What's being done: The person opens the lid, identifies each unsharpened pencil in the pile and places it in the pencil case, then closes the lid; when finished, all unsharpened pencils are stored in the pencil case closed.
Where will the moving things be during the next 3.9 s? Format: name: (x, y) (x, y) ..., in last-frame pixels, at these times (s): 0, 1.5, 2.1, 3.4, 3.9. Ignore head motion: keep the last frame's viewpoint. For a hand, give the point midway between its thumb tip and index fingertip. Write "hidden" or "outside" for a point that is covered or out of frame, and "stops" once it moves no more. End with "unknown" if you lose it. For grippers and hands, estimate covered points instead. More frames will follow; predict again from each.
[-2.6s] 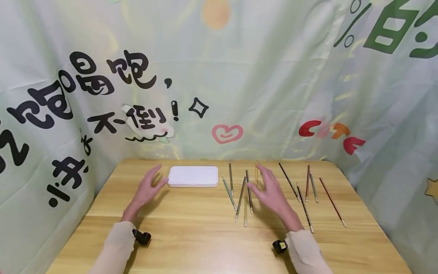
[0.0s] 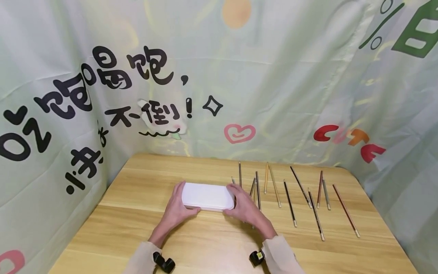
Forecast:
white pencil case: (208, 196) (208, 189) stops
right hand: (229, 200) (237, 170) (238, 170) (258, 173) (294, 179)

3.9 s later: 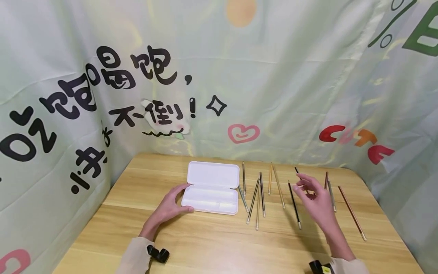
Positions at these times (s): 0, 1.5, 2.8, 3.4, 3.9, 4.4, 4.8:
red pencil: (352, 213) (350, 211) (326, 187) (290, 183) (261, 179) (235, 177) (219, 182)
right hand: (299, 181) (358, 212) (338, 195) (302, 188) (274, 185) (250, 182) (233, 185)

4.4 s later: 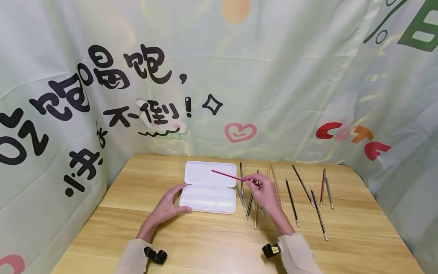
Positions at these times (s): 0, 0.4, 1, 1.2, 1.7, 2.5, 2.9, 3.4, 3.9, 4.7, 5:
red pencil: (232, 177) (216, 181) (207, 194) (206, 195) (206, 199) stops
red striped pencil: (322, 187) (322, 187) (322, 187) (322, 187) (322, 187) (322, 187) (322, 187) (322, 187) (322, 187) (315, 182) (310, 178)
right hand: (248, 181) (230, 185) (218, 194) (217, 195) (225, 191) (276, 179) (307, 175) (327, 184) (327, 195) (327, 195) (323, 192)

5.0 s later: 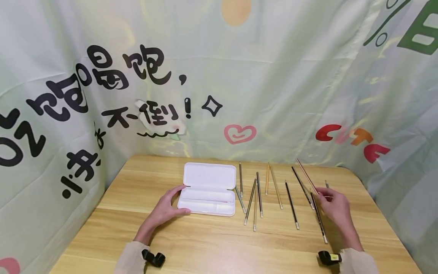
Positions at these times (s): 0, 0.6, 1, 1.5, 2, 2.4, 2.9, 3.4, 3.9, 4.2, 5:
red striped pencil: (310, 180) (285, 181) (264, 181) (235, 179) (216, 186) (207, 195) stops
right hand: (323, 193) (300, 190) (283, 190) (255, 187) (235, 191) (223, 197) (224, 196) (248, 187) (288, 178) (305, 180) (309, 197)

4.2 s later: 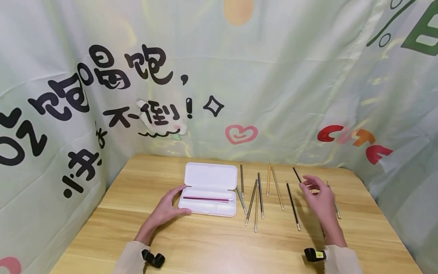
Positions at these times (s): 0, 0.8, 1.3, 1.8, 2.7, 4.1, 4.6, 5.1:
dark blue pencil: (299, 179) (298, 187) (292, 177) (278, 177) (228, 187) (209, 196) stops
right hand: (306, 181) (310, 198) (307, 190) (295, 188) (248, 191) (231, 192) (266, 185) (281, 190)

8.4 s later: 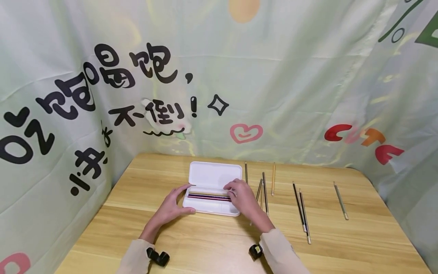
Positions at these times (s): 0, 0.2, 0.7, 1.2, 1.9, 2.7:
right hand: (229, 193) (236, 191) (261, 189) (270, 200) (279, 202) (274, 197)

